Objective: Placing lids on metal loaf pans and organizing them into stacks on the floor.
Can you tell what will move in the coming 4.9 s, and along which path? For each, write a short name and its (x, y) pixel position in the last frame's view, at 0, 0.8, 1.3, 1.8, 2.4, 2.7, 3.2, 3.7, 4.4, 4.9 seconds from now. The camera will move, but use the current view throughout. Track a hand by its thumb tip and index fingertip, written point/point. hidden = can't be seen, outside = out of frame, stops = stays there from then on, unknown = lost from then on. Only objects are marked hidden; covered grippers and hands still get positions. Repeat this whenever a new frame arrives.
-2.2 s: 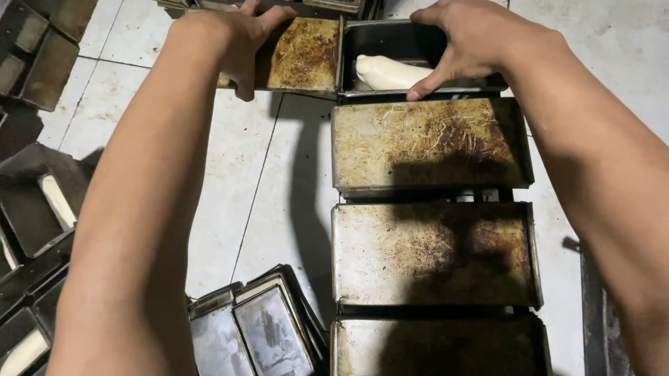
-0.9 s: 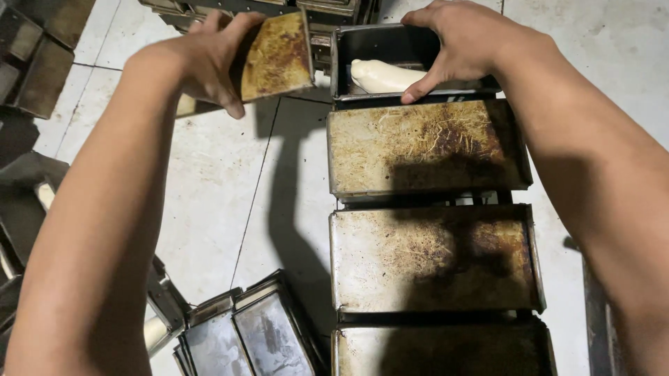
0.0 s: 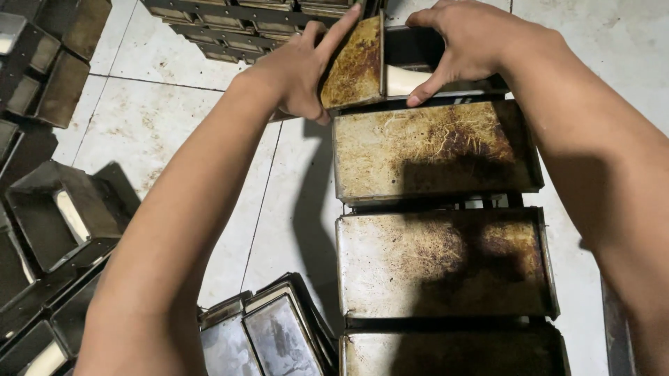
stained golden-brown pan lid: (326, 71) (267, 76) (260, 60) (254, 69) (258, 76) (266, 86) (264, 98) (266, 99) (267, 83) (408, 81)
left hand: (312, 125)/(356, 12) (268, 135)/(319, 32) (264, 124)/(328, 27) (279, 127)/(332, 32) (291, 130)/(329, 34) (292, 134)/(334, 42) (298, 160)/(333, 49) (300, 164)/(342, 56) (279, 92)/outside (327, 35)/(297, 54)
right hand: (423, 115)/(411, 20) (421, 120)/(410, 36) (417, 116)/(401, 29) (409, 116)/(392, 31) (408, 116)/(393, 27) (389, 129)/(385, 48) (374, 141)/(365, 52) (376, 146)/(366, 55) (456, 15)/outside outside/(495, 7)

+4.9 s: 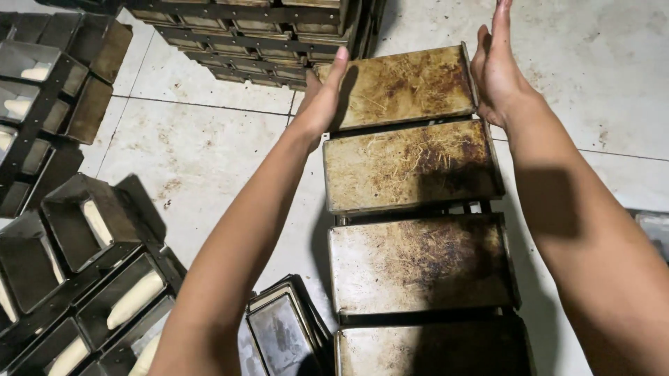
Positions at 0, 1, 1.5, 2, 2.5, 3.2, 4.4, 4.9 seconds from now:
stained golden-brown pan lid: (399, 88) (362, 83) hidden hidden hidden hidden hidden hidden
grey metal pan lid: (247, 350) (247, 350) (247, 350) (247, 350) (247, 350) (224, 337) (117, 349) outside
left hand: (336, 51)/(312, 63) (239, 160)/(199, 124) (74, 355)/(12, 346) (112, 360)/(60, 350) (135, 359)/(91, 350) (194, 370)/(197, 369) (94, 372)/(98, 365) outside
right hand: (509, 4)/(478, 25) (253, 145)/(261, 87) (59, 333)/(54, 281) (117, 354)/(115, 311) (150, 353)/(150, 312) (160, 353)/(164, 312) (140, 326)/(148, 316) outside

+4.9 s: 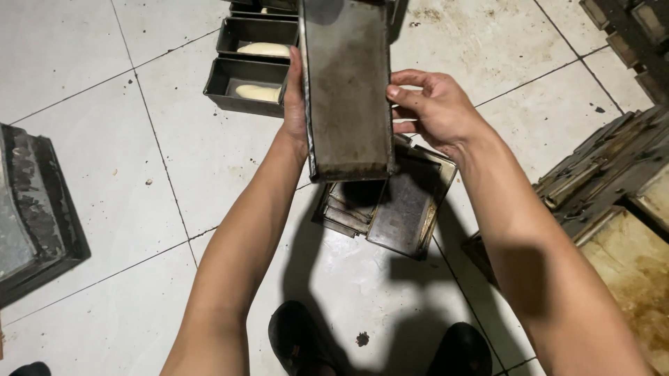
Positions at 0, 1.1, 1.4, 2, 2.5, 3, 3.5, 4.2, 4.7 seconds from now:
grey metal pan lid: (348, 86) (374, 145) (359, 185) (386, 198) stops
strap of four loaf pans with dough: (347, 3) (347, 3) (347, 3) (347, 3) (347, 3) (347, 3) (344, 5) (346, 3) outside
left hand: (290, 55)/(367, 50) (390, 171)/(366, 106) (391, 203)/(369, 148) (349, 112)/(317, 79) (252, 36)/(219, 25) outside outside/(229, 2) outside outside
right hand: (390, 91)/(388, 84) (412, 123)/(411, 113) (400, 172)/(403, 164) (398, 128)/(414, 125) (377, 44)/(397, 44) (406, 5)/(438, 4) (410, 10)/(423, 20) (432, 8)/outside (493, 9)/outside

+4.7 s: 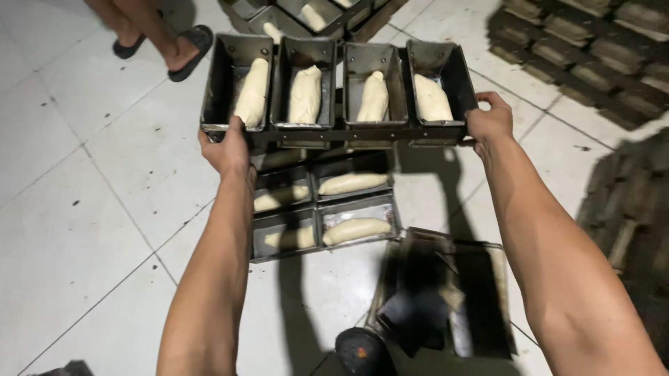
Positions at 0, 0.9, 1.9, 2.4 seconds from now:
strap of four loaf pans with dough: (339, 92) (637, 142) (632, 154) (654, 182)
left hand: (239, 116)/(201, 120) (582, 122)/(527, 110) outside/(607, 79) outside
right hand: (466, 112)/(469, 96) outside outside outside

